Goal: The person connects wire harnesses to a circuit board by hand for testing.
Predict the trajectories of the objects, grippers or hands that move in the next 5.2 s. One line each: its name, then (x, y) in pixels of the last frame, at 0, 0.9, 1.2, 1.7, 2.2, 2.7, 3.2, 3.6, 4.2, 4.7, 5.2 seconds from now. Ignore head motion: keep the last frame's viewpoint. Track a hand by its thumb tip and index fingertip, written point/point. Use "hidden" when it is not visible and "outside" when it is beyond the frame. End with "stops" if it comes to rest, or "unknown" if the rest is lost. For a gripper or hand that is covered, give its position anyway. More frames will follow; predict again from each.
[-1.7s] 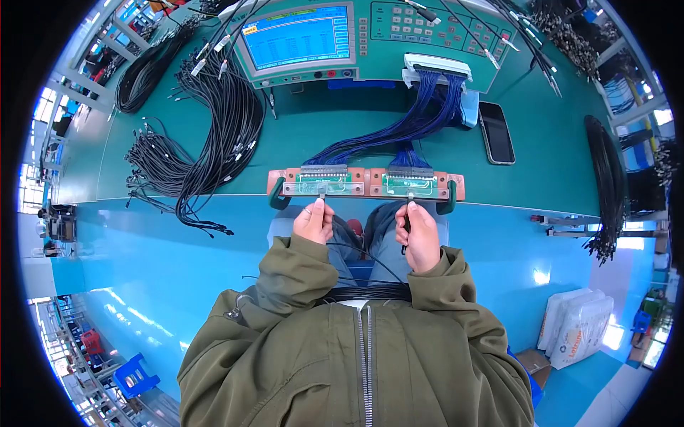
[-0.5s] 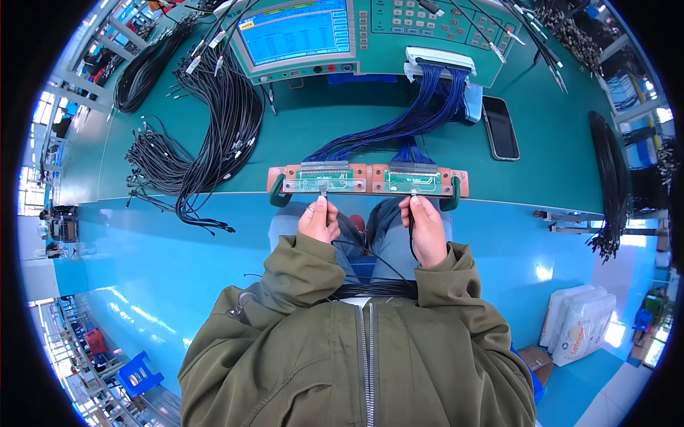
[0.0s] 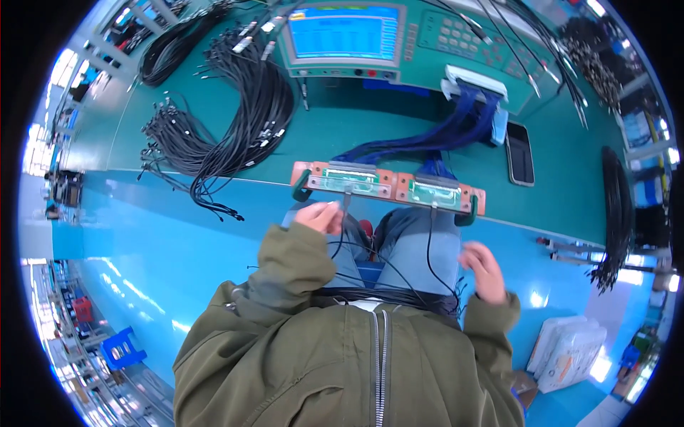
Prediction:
black cable with plug ends: (387, 264) (387, 264) (387, 264) (387, 264) (387, 264) (387, 264) (387, 264) (387, 264) (390, 249) hidden hidden
black cable with plug ends: hidden (276, 251) (344, 333) (483, 316) (475, 367) (384, 309) (371, 288) (376, 285) (379, 284) stops
left hand: (333, 204)/(341, 214) (320, 282)/(322, 292) (184, 313)/(159, 306) (314, 352)/(333, 354) (260, 331)/(276, 336) (176, 259)/(178, 268) (238, 210)/(244, 206) (320, 209)/(329, 220) (340, 196)/(348, 210) (341, 199)/(351, 212) (345, 212)/(353, 225)
right hand: (471, 258)/(467, 247) (391, 231)/(343, 229) (564, 262)/(550, 290) (596, 316)/(597, 318) (612, 361)/(619, 358) (590, 312)/(588, 313) (524, 238)/(520, 226) (446, 245)/(437, 234) (441, 227)/(434, 224) (423, 230)/(414, 232) (433, 220)/(424, 222)

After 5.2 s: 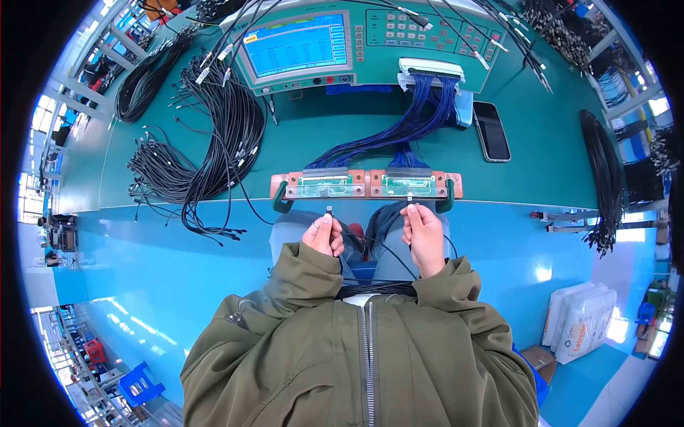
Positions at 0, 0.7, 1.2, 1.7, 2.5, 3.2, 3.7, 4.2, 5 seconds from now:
black cable with plug ends: (374, 282) (373, 281) (360, 290) (360, 290) (360, 290) (360, 290) (360, 290) (360, 290) (362, 285)
black cable with plug ends: hidden hidden hidden hidden (281, 388) (406, 301) (414, 301) (391, 297) (373, 289)
left hand: (325, 216)/(335, 227) (322, 205)/(331, 216) (293, 228)/(294, 222) (214, 286)/(214, 282) (172, 407)/(182, 408) (206, 231)/(209, 222) (212, 221)/(219, 221) (184, 244)/(197, 245) (312, 197)/(322, 206)
right hand: (412, 210)/(403, 214) (415, 205)/(406, 211) (440, 225)/(432, 222) (522, 312)/(528, 306) (589, 251)/(594, 254) (612, 332)/(614, 324) (616, 324)/(616, 317) (591, 289)/(595, 278) (409, 219)/(399, 226)

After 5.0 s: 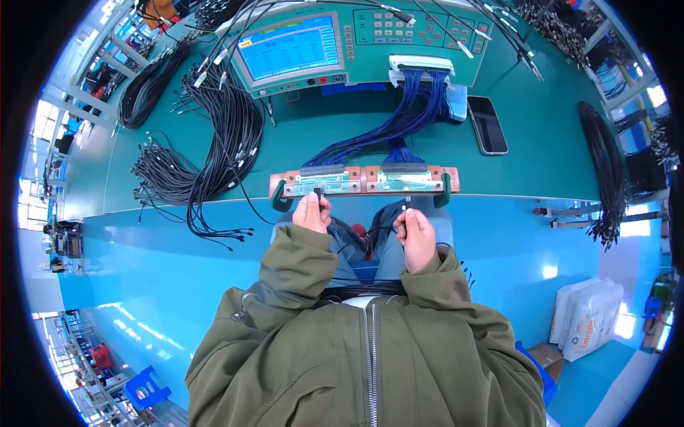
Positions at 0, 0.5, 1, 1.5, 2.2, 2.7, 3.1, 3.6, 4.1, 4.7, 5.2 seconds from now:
black cable with plug ends: (237, 176) (237, 176) (237, 176) (237, 176) (242, 184) (302, 261) (322, 277) (355, 294) (361, 290) (369, 285) (368, 286)
left hand: (311, 197)/(321, 206) (317, 213)/(326, 220) (319, 206)/(328, 212) (316, 201)/(325, 206) (243, 210)/(259, 224) (291, 269)/(298, 273) (144, 265)/(141, 260) (167, 266)/(173, 261) (307, 213)/(312, 217) (321, 201)/(329, 213) (325, 219)/(331, 230)
right hand: (407, 216)/(397, 224) (410, 206)/(399, 214) (408, 204)/(398, 212) (417, 209)/(408, 218) (515, 245)/(516, 229) (342, 258)/(312, 243) (578, 221)/(574, 230) (569, 242)/(567, 239) (407, 202)/(400, 210) (407, 209)/(401, 218) (408, 210)/(402, 220)

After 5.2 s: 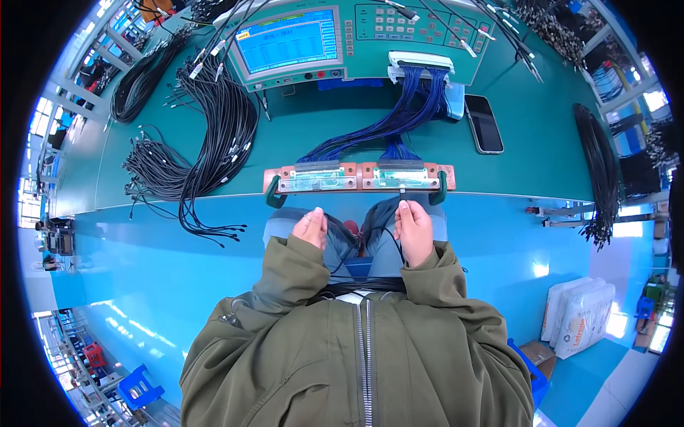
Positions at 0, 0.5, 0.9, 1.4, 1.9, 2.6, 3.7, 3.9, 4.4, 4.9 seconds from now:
black cable with plug ends: (363, 282) (363, 280) (366, 280) (364, 286) (357, 285) (357, 285) (355, 286) (356, 286) (358, 285) (345, 293)
black cable with plug ends: hidden hidden hidden hidden hidden (252, 140) (278, 160) (278, 160) (278, 160) (274, 166)
left hand: (320, 213)/(326, 224) (317, 207)/(324, 212) (319, 200)/(327, 205) (320, 191)/(328, 198) (212, 282)/(207, 277) (230, 165)/(237, 176) (311, 198)/(324, 203) (314, 196)/(324, 204) (311, 196)/(319, 205) (249, 181)/(257, 195)
right hand: (404, 205)/(398, 215) (404, 200)/(396, 211) (405, 200)/(397, 210) (430, 212)/(423, 204) (541, 290)/(540, 287) (441, 215)/(432, 207) (403, 195)/(392, 195) (404, 192)/(392, 193) (423, 209)/(416, 211) (420, 222)/(409, 220)

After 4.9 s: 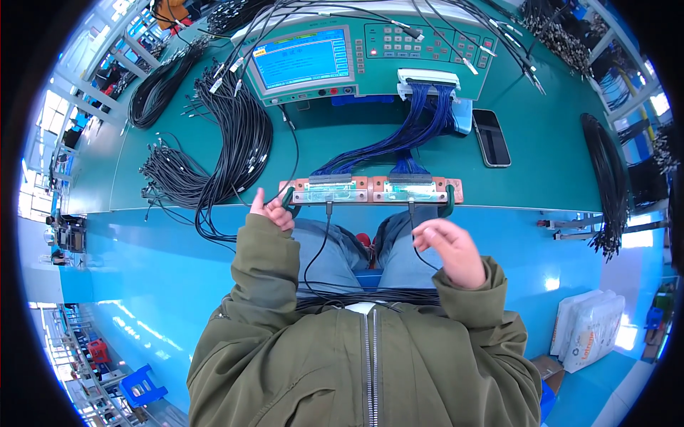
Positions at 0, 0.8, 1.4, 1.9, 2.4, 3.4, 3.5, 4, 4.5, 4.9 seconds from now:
black cable with plug ends: (290, 178) (293, 225) (290, 237) (294, 171) (333, 194) (420, 300) (400, 270) (398, 312) (391, 307) (370, 304)
large bundle of black cables: (227, 177) (237, 177) (229, 170) (205, 141) (236, 177) (236, 177) (238, 171) (224, 179) stops
left hand: (266, 192)/(273, 205) (239, 190)/(240, 188) (227, 177)/(231, 174) (175, 149)/(190, 171) (216, 215)/(227, 219) (241, 200)/(245, 211) (227, 184)/(232, 187) (220, 224)/(236, 233) (192, 252)/(198, 249) (196, 244)/(204, 239)
right hand: (428, 234)/(417, 232) (386, 212)/(361, 227) (451, 282)/(405, 300) (491, 171)/(466, 186) (582, 191)/(567, 207) (627, 351)/(621, 354) (630, 336)/(625, 336) (603, 279)/(594, 269) (607, 323)/(615, 314) (574, 260)/(572, 251)

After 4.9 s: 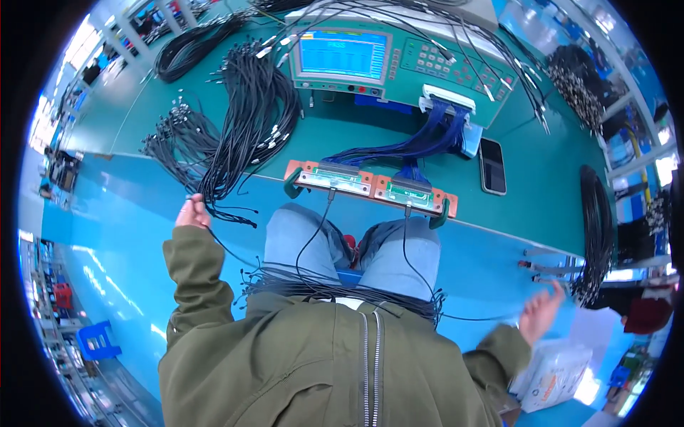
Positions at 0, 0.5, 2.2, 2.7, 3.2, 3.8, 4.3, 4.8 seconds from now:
black cable with plug ends: (347, 297) (351, 272) (357, 274) (348, 286) stops
black cable with plug ends: hidden hidden (248, 178) (248, 178) (248, 178) (248, 178) (277, 170) (312, 184)
left hand: (189, 202)/(198, 199) (325, 190)/(331, 198) (326, 201)/(332, 208) (312, 206)/(316, 208) (206, 259)/(205, 260) (295, 177)/(307, 189) (260, 200)/(260, 209) (294, 238)/(305, 241)
right hand: (549, 290)/(548, 282) (406, 217)/(398, 227) (409, 214)/(397, 223) (447, 249)/(440, 241) (511, 321)/(513, 316) (359, 246)/(357, 243) (340, 254)/(328, 251) (324, 189)/(314, 194)

